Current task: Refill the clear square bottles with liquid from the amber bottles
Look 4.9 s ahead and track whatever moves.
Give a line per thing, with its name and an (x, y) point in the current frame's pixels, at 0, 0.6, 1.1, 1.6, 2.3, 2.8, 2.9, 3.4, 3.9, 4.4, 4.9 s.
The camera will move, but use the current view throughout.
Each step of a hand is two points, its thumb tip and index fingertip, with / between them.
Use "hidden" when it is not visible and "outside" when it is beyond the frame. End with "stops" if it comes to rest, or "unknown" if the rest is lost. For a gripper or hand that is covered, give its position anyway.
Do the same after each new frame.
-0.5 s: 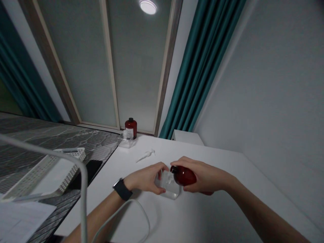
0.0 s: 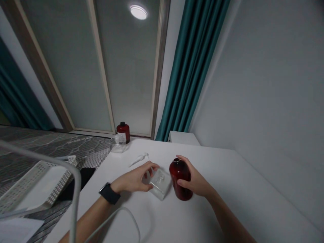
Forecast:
amber bottle: (181, 180) (180, 177) (179, 176) (173, 154) (167, 151) stops
white pump dispenser top: (140, 159) (140, 159) (140, 159) (140, 159) (141, 157) (141, 157) (141, 156) (160, 164) (164, 167) (180, 160) (172, 166)
left hand: (150, 187)/(160, 171) (156, 181)/(156, 171) (155, 188)/(160, 169) (143, 156)/(145, 158) (137, 160)/(135, 155) (136, 160)/(135, 160) (136, 159)/(135, 159) (154, 166)/(155, 163) (159, 169)/(160, 167) (156, 170)/(158, 163) (157, 192)/(159, 168)
right hand: (179, 182)/(177, 157) (176, 181)/(179, 161) (178, 176)/(182, 158) (173, 155)/(178, 140) (170, 156)/(178, 141) (173, 167)/(172, 157) (171, 168)/(169, 159) (168, 171)/(171, 156) (165, 170)/(167, 160) (184, 160)/(187, 149) (174, 165)/(178, 149)

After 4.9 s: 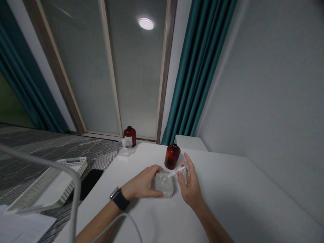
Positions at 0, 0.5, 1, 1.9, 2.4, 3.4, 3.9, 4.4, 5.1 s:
white pump dispenser top: (177, 171) (169, 171) (167, 173) stops
right hand: (179, 171)/(184, 154) (168, 175)/(174, 156) (168, 178)/(172, 159) (166, 180)/(170, 160) (166, 181)/(169, 161) (167, 183)/(170, 160) (169, 180)/(171, 160) (167, 181)/(170, 161) (165, 181)/(168, 162)

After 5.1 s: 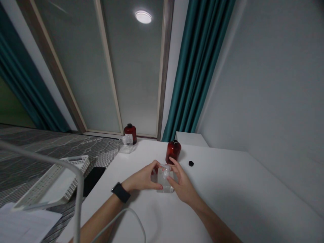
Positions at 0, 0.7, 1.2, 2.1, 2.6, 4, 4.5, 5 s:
right hand: (166, 177)/(169, 159) (166, 176)/(168, 160) (167, 175)/(169, 158) (167, 173)/(166, 163) (171, 169)/(163, 164) (167, 174)/(163, 166) (166, 175)/(164, 165) (173, 181)/(170, 163)

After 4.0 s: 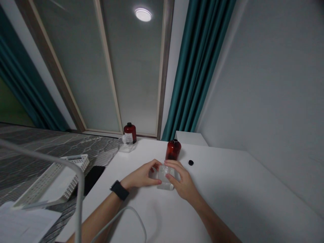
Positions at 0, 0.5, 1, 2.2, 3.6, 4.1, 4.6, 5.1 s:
amber bottle: (173, 151) (173, 151) (173, 151) (173, 151) (173, 153) (173, 168) stops
clear square bottle: (165, 178) (165, 178) (166, 177) (152, 159) (152, 155) stops
white pump dispenser top: (167, 169) (167, 169) (167, 169) (152, 150) stops
left hand: (161, 183)/(163, 169) (161, 183)/(163, 168) (161, 187)/(164, 165) (149, 162)/(148, 151) (155, 165)/(159, 165) (163, 173)/(167, 159) (163, 174)/(169, 162) (162, 173)/(169, 162)
right hand: (166, 173)/(163, 165) (166, 174)/(164, 164) (172, 180)/(170, 162) (171, 179)/(169, 162) (173, 152)/(181, 137) (176, 172)/(181, 148) (175, 172)/(178, 151) (183, 168)/(182, 155)

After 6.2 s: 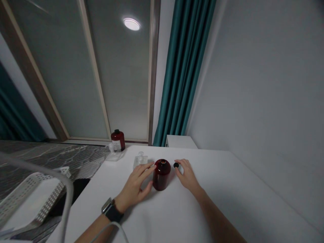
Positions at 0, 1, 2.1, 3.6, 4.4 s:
black bottle cap: (176, 165) (170, 157) (160, 163) stops
right hand: (176, 168)/(173, 162) (172, 159)/(172, 157) (164, 164)/(162, 162) (162, 170)/(162, 159) (163, 169)/(163, 158)

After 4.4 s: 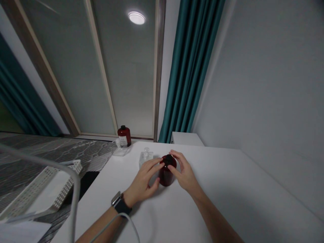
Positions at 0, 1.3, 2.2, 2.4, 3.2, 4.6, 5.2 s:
left hand: (158, 177)/(166, 165) (158, 178)/(166, 165) (168, 161)/(167, 157) (171, 159)/(167, 158) (171, 160)/(165, 160) (164, 162)/(165, 161) (158, 171)/(164, 164)

